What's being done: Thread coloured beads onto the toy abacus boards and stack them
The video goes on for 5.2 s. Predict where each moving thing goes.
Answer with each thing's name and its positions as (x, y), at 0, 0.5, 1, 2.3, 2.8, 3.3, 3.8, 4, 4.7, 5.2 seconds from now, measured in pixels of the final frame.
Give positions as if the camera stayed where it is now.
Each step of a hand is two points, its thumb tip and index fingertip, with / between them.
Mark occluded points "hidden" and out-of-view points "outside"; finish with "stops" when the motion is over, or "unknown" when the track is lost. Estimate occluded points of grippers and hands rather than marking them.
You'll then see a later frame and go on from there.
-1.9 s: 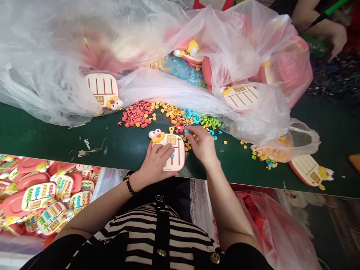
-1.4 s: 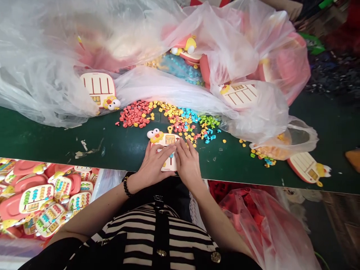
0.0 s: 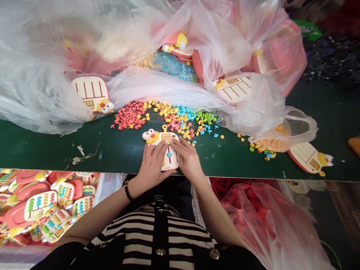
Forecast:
small green bead: hidden hidden hidden hidden hidden hidden (188, 123) (172, 132) hidden hidden
small green bead: hidden hidden hidden hidden hidden hidden hidden hidden (200, 116) (173, 138)
left hand: (174, 167)/(168, 143) (173, 167)/(170, 148) (173, 168)/(167, 146) (178, 167)/(175, 145) (178, 169)/(172, 137) (178, 169)/(172, 145) (183, 168)/(183, 151) (181, 168)/(179, 148) (183, 168)/(177, 137) (182, 167)/(179, 148)
right hand: (178, 150)/(167, 141) (179, 155)/(171, 146) (178, 141)/(172, 134) (174, 135)/(173, 136) (175, 137)/(177, 138) (172, 141)/(167, 141) (185, 124)/(182, 123) (176, 133)/(171, 131) (203, 117)/(199, 115) (176, 136)/(171, 135)

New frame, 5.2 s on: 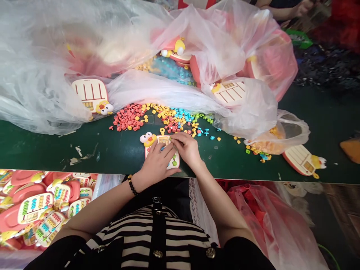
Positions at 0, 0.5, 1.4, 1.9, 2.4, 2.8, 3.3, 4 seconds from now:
small yellow bead: hidden hidden hidden hidden (210, 135) (188, 135) (172, 139) (171, 139)
left hand: (179, 168)/(176, 150) (172, 161)/(170, 157) (153, 163)/(155, 158) (153, 162)/(155, 158) (153, 162)/(155, 158) (162, 172)/(159, 158) (165, 174)/(162, 155) (166, 173)/(164, 154)
right hand: (173, 138)/(168, 137) (203, 141)/(199, 138) (191, 145)/(189, 143) (204, 132)/(205, 135) (208, 134)/(210, 134) (189, 137)/(187, 136) (174, 138)/(169, 137) (173, 138)/(168, 138)

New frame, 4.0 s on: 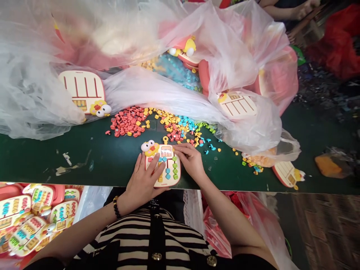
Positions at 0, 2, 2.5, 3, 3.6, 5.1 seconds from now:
pink and cream duck abacus board: (163, 165) hidden hidden (20, 213) stops
pink and cream duck abacus board: (205, 76) hidden (157, 81) (149, 166) (161, 164) (169, 165)
right hand: (175, 149)/(171, 148) (193, 170)/(187, 166) (194, 169)/(192, 162) (176, 151)/(170, 147) (168, 132)/(162, 129) (183, 152)/(179, 148)

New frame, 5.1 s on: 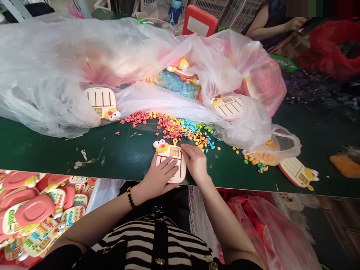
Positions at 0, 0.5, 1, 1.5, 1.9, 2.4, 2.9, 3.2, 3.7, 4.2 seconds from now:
small red bead: hidden hidden (177, 137) (178, 144) (181, 145) (170, 145) hidden hidden hidden hidden
left hand: (179, 184)/(179, 169) (178, 182)/(177, 166) (176, 185)/(167, 156) (170, 184)/(167, 162) (169, 184)/(165, 164) (172, 183)/(166, 162) (167, 183)/(165, 163) (168, 184)/(167, 157) (169, 185)/(162, 159) (170, 186)/(162, 162)
right hand: (183, 149)/(179, 146) (178, 165)/(174, 154) (180, 137)/(176, 135) (180, 144)/(175, 141) (180, 145)/(176, 143) (174, 152)/(167, 146) (171, 168)/(167, 154) (177, 148)/(173, 140) (179, 150)/(174, 145) (176, 156)/(171, 148)

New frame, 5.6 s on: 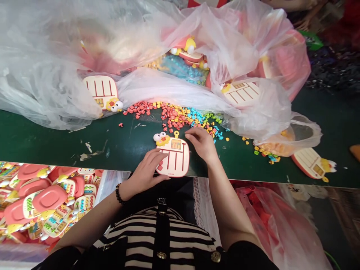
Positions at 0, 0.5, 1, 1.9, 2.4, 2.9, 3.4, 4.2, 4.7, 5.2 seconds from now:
small yellow bead: hidden hidden hidden hidden (187, 135) (179, 138) hidden hidden hidden hidden
left hand: (169, 176)/(168, 155) (173, 176)/(171, 154) (171, 176)/(170, 150) (175, 178)/(174, 154) (178, 177)/(172, 149) (178, 175)/(168, 148) (177, 175)/(165, 146) (179, 173)/(169, 147) (177, 172)/(168, 147) (179, 171)/(178, 147)
right hand: (185, 135)/(182, 136) (182, 144)/(179, 139) (176, 159)/(181, 145) (188, 130)/(188, 117) (186, 134)/(182, 132) (183, 142)/(177, 139) (178, 146)/(175, 145) (178, 152)/(173, 141) (179, 150)/(171, 137) (179, 127)/(174, 125)

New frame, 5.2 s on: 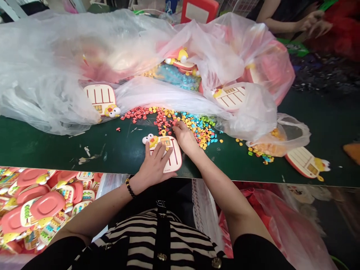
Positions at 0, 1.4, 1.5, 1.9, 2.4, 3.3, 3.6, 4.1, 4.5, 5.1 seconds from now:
pink and cream duck abacus board: (165, 154) (163, 155) (163, 155) (161, 158) (159, 158) (160, 158) (161, 159) (160, 159) (158, 158) (163, 154)
left hand: (175, 173)/(173, 149) (180, 177)/(178, 149) (180, 175)/(175, 148) (175, 174)/(168, 151) (169, 174)/(163, 157) (169, 178)/(164, 152) (170, 180)/(162, 153) (166, 178)/(163, 156) (164, 175)/(157, 151) (170, 171)/(168, 151)
right hand: (174, 130)/(169, 129) (179, 125)/(178, 126) (180, 125)/(179, 125) (171, 141)/(167, 139) (166, 162)/(165, 146) (180, 131)/(176, 127) (177, 133)/(174, 130) (168, 163)/(165, 149) (161, 161)/(151, 156) (194, 117)/(189, 112)

